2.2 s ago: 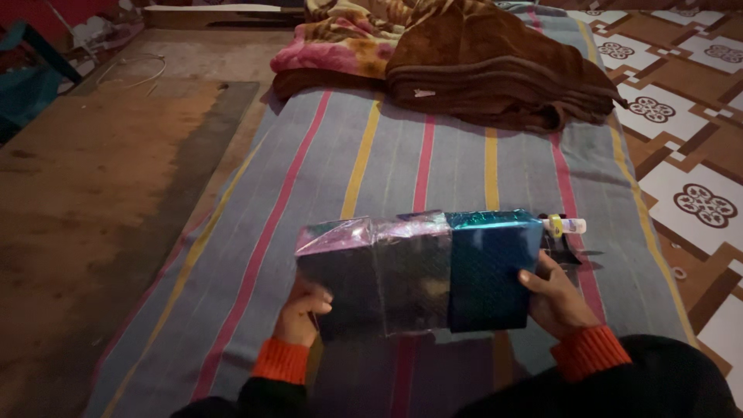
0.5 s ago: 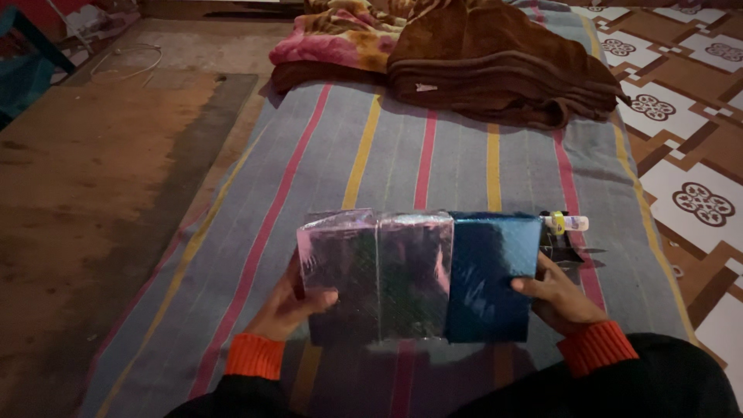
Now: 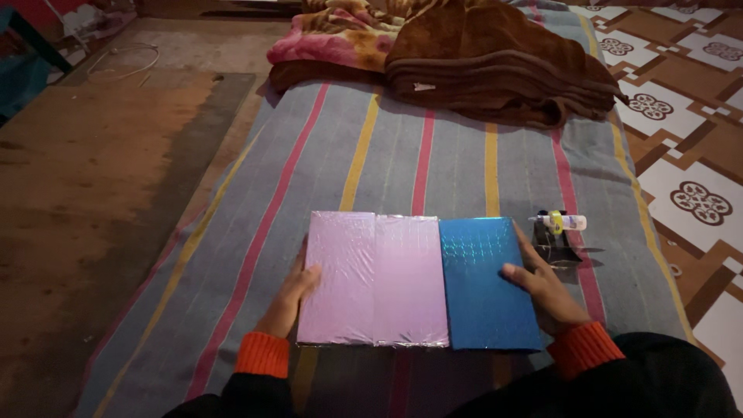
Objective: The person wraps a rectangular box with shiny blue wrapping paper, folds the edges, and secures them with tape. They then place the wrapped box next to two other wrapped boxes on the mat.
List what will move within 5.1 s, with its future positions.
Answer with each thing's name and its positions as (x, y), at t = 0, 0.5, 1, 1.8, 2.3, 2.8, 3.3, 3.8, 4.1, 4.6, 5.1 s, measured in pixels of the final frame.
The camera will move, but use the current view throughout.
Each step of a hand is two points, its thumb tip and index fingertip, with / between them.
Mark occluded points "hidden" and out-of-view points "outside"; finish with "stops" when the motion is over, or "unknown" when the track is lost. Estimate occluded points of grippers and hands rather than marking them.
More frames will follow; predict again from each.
pink foil-wrapped box: (339, 279) (351, 286) (346, 283) (350, 275) (338, 266) (338, 257) (346, 262) (344, 255) (359, 258) (350, 277) (343, 275)
pink foil-wrapped box: (410, 281) (409, 297) (407, 295) (429, 280) (423, 267) (418, 269) (427, 280) (422, 266) (403, 257) (364, 284) (355, 281)
blue foil-wrapped box: (489, 283) (482, 300) (475, 288) (507, 271) (507, 259) (501, 262) (517, 270) (530, 247) (507, 211) (458, 266) (448, 255)
left hand: (317, 268)/(312, 229) (323, 275)/(320, 244) (320, 277)/(325, 259) (301, 243)/(347, 242) (293, 247)/(339, 250) (297, 253)/(319, 263) (301, 260)/(324, 255) (327, 250)/(356, 237) (359, 266)/(389, 254) (391, 276)/(396, 251) (361, 267)/(394, 255)
right hand: (506, 268)/(518, 230) (498, 274)/(493, 250) (491, 269)/(498, 251) (547, 224)/(486, 244) (560, 231)/(493, 265) (531, 256)/(506, 269) (570, 264)/(517, 244) (641, 249)/(578, 219) (606, 199)/(569, 177) (429, 289)/(480, 220) (441, 286)/(520, 219)

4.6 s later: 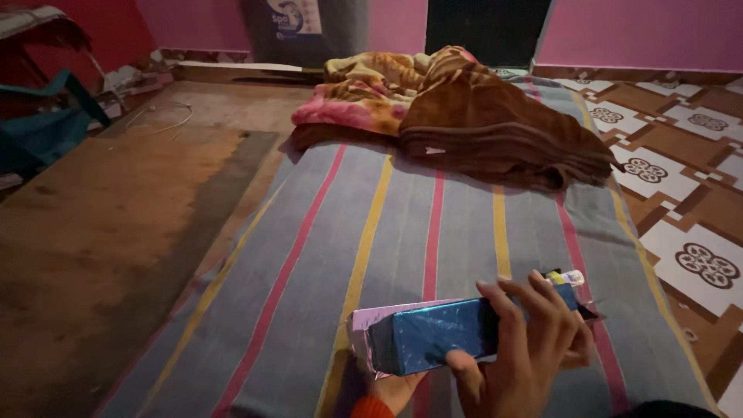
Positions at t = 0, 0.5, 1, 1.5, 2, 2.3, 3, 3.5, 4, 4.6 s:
pink foil-wrapped box: (360, 337) (352, 333) (352, 330) (359, 309) (367, 308) (373, 291) (382, 303) (413, 320) (398, 319) (425, 338)
pink foil-wrapped box: (378, 345) (368, 342) (366, 340) (378, 329) (388, 319) (397, 311) (446, 303) (491, 309) (494, 369) (497, 366)
blue foil-wrapped box: (470, 331) (460, 319) (455, 313) (456, 331) (469, 337) (467, 339) (548, 270) (558, 274) (486, 278) (484, 277)
left hand: (401, 336)/(405, 310) (371, 326)/(402, 314) (365, 321)/(403, 314) (373, 322)/(401, 314) (367, 314)/(397, 306) (367, 319)/(403, 311) (377, 317)/(402, 318) (383, 307)/(391, 292) (359, 314)/(383, 309) (408, 347)/(424, 353)
right hand: (446, 352)/(488, 287) (454, 349)/(522, 288) (456, 353)/(491, 291) (467, 365)/(556, 280) (490, 365)/(510, 278) (483, 361)/(510, 281) (591, 306)/(577, 282) (580, 312)/(528, 300) (514, 307)/(469, 317) (501, 314)/(463, 328)

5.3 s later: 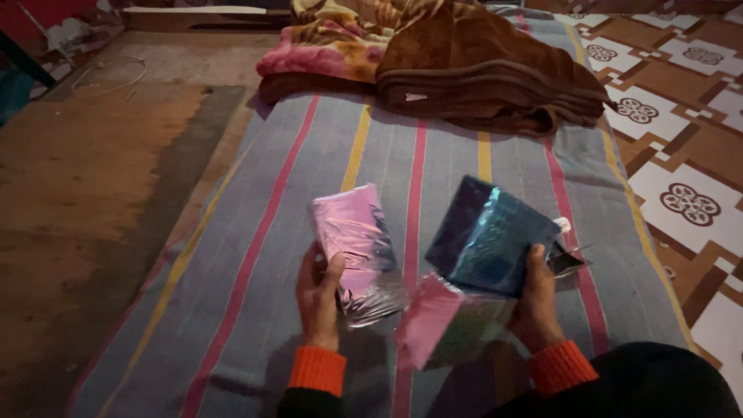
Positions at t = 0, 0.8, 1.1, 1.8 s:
pink foil-wrapped box: (358, 253) (371, 255) (382, 255) (356, 250)
pink foil-wrapped box: (447, 325) (462, 303) stops
blue foil-wrapped box: (492, 238) (474, 242) (479, 227) (473, 234)
left hand: (344, 254)/(327, 233) (396, 280)/(347, 267) (413, 290)/(363, 276) (392, 280)/(339, 273)
right hand: (539, 246)/(508, 243) (486, 247)/(549, 231) (492, 238)/(529, 226) (479, 262)/(518, 253)

